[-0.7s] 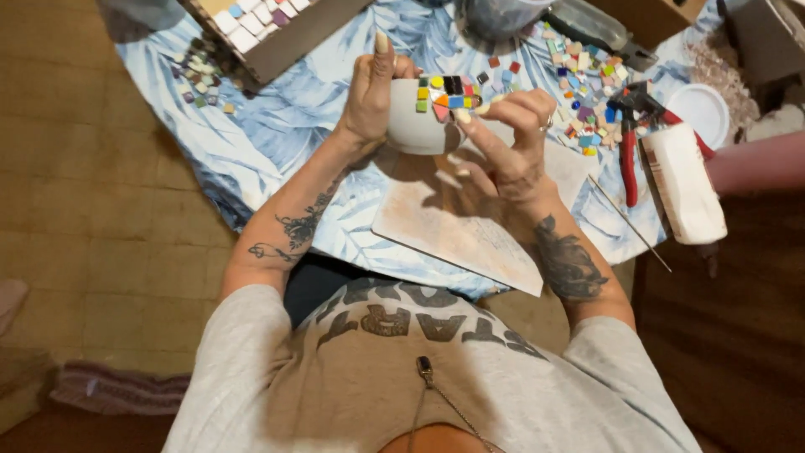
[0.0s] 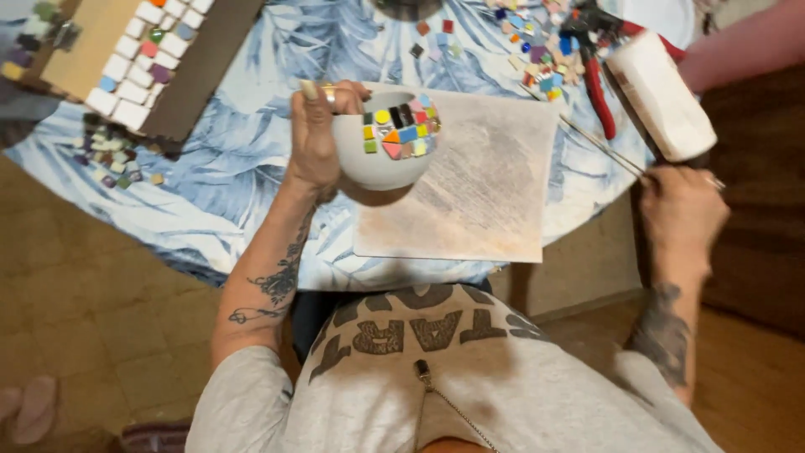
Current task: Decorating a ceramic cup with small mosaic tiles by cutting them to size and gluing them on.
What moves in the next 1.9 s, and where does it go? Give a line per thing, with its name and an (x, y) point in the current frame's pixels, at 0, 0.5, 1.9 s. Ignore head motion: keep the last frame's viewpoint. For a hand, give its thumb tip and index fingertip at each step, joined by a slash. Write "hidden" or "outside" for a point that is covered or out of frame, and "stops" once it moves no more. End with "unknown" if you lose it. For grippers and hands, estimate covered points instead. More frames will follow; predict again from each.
thin wooden skewer: (619, 156) (694, 187) (522, 312)
left hand: (302, 88)/(356, 133) (302, 85)/(350, 137) (295, 108)/(359, 148)
right hand: (651, 186)/(659, 177) (676, 184)/(663, 188) (417, 194)/(427, 196)

